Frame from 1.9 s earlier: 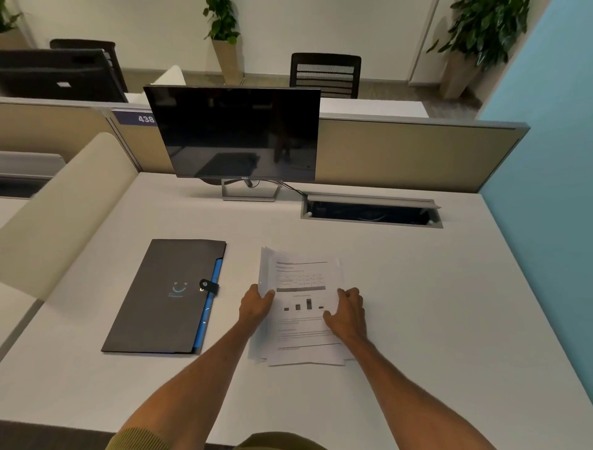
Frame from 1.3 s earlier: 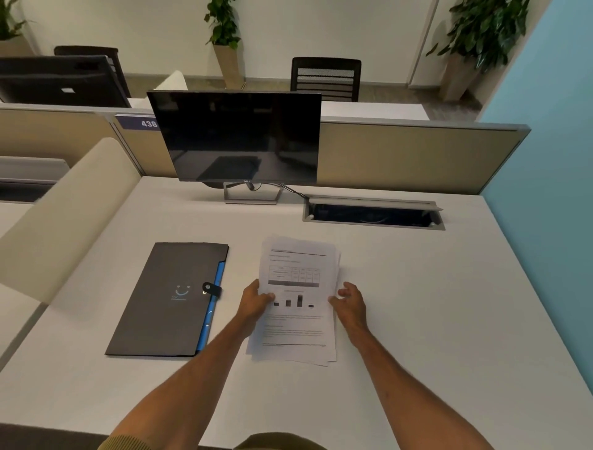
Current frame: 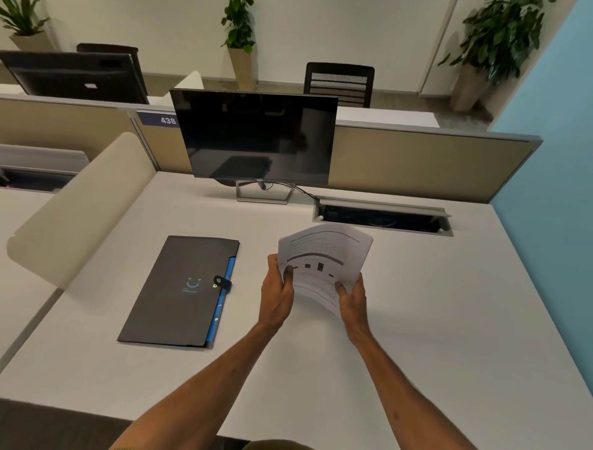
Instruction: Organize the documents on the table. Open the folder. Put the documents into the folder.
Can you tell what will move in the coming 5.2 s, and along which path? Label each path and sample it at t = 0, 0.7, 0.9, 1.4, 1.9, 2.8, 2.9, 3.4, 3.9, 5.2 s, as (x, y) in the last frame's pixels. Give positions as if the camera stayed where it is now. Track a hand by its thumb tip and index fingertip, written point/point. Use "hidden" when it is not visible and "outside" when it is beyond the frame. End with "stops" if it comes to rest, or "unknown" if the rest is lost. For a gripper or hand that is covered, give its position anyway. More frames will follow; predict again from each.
stack of printed paper sheets: (321, 267) (298, 293) (294, 302) (290, 305) (291, 307) (286, 306) (285, 307) (284, 309) (297, 289) (229, 281)
dark gray folder with blue dividers: (183, 290) (183, 290) (183, 288) (191, 281) (198, 273) (186, 252) (186, 248) (195, 260) (195, 266) (196, 275)
left hand: (291, 265)/(286, 258) (211, 279)/(204, 266) (209, 302)/(190, 284) (217, 303)/(208, 279) (204, 312)/(206, 279) (138, 250)/(150, 239) (141, 246)/(155, 233) (145, 258)/(161, 240) (152, 257)/(163, 240) (192, 276)/(193, 274)
right hand: (337, 281)/(347, 263) (324, 290)/(320, 289) (318, 300)/(313, 298) (318, 303)/(313, 300) (317, 309)/(311, 307) (313, 308)/(309, 310) (312, 309)/(307, 311) (311, 312)/(305, 309) (324, 292)/(319, 287) (249, 281)/(246, 280)

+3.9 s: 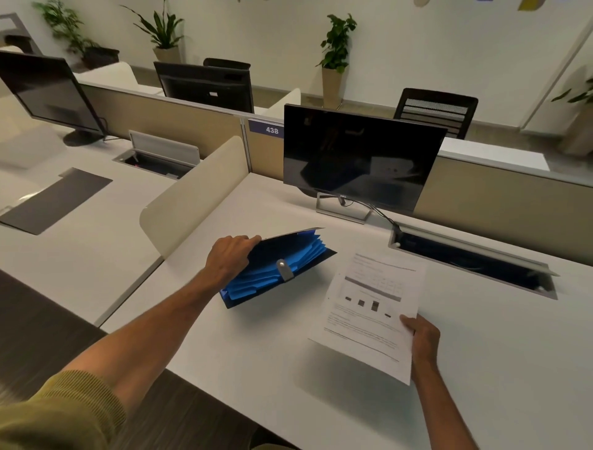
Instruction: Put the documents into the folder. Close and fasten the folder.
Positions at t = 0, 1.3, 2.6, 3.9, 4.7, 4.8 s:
stack of printed paper sheets: (371, 313) (306, 287) hidden hidden hidden hidden
dark gray folder with blue dividers: (275, 265) (274, 273) (274, 282) (282, 288) stops
left hand: (245, 249)/(256, 236) (274, 274)/(275, 272) (287, 290)/(284, 286) (302, 313)/(300, 286) (301, 309)/(307, 289) (300, 310)/(307, 288)
right hand: (400, 323)/(395, 317) (325, 292)/(322, 290) (301, 292)/(301, 294) (322, 303)/(323, 291) (314, 299)/(319, 292) (315, 298)/(319, 292)

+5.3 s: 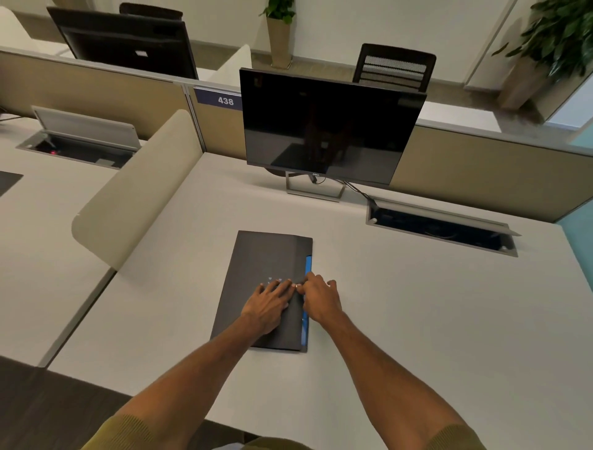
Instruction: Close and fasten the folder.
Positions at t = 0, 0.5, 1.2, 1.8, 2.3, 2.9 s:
dark gray folder with blue dividers: (267, 288) (267, 289) (244, 256) (228, 215) (233, 195) (230, 192)
left hand: (284, 306)/(292, 282) (267, 310)/(259, 285) (234, 279)/(228, 256) (216, 235)/(215, 214) (222, 212)/(221, 193) (225, 213)/(225, 196)
right hand: (307, 301)/(301, 291) (293, 317)/(297, 289) (260, 281)/(268, 257) (237, 239)/(249, 219) (240, 217)/(253, 200) (244, 215)/(255, 196)

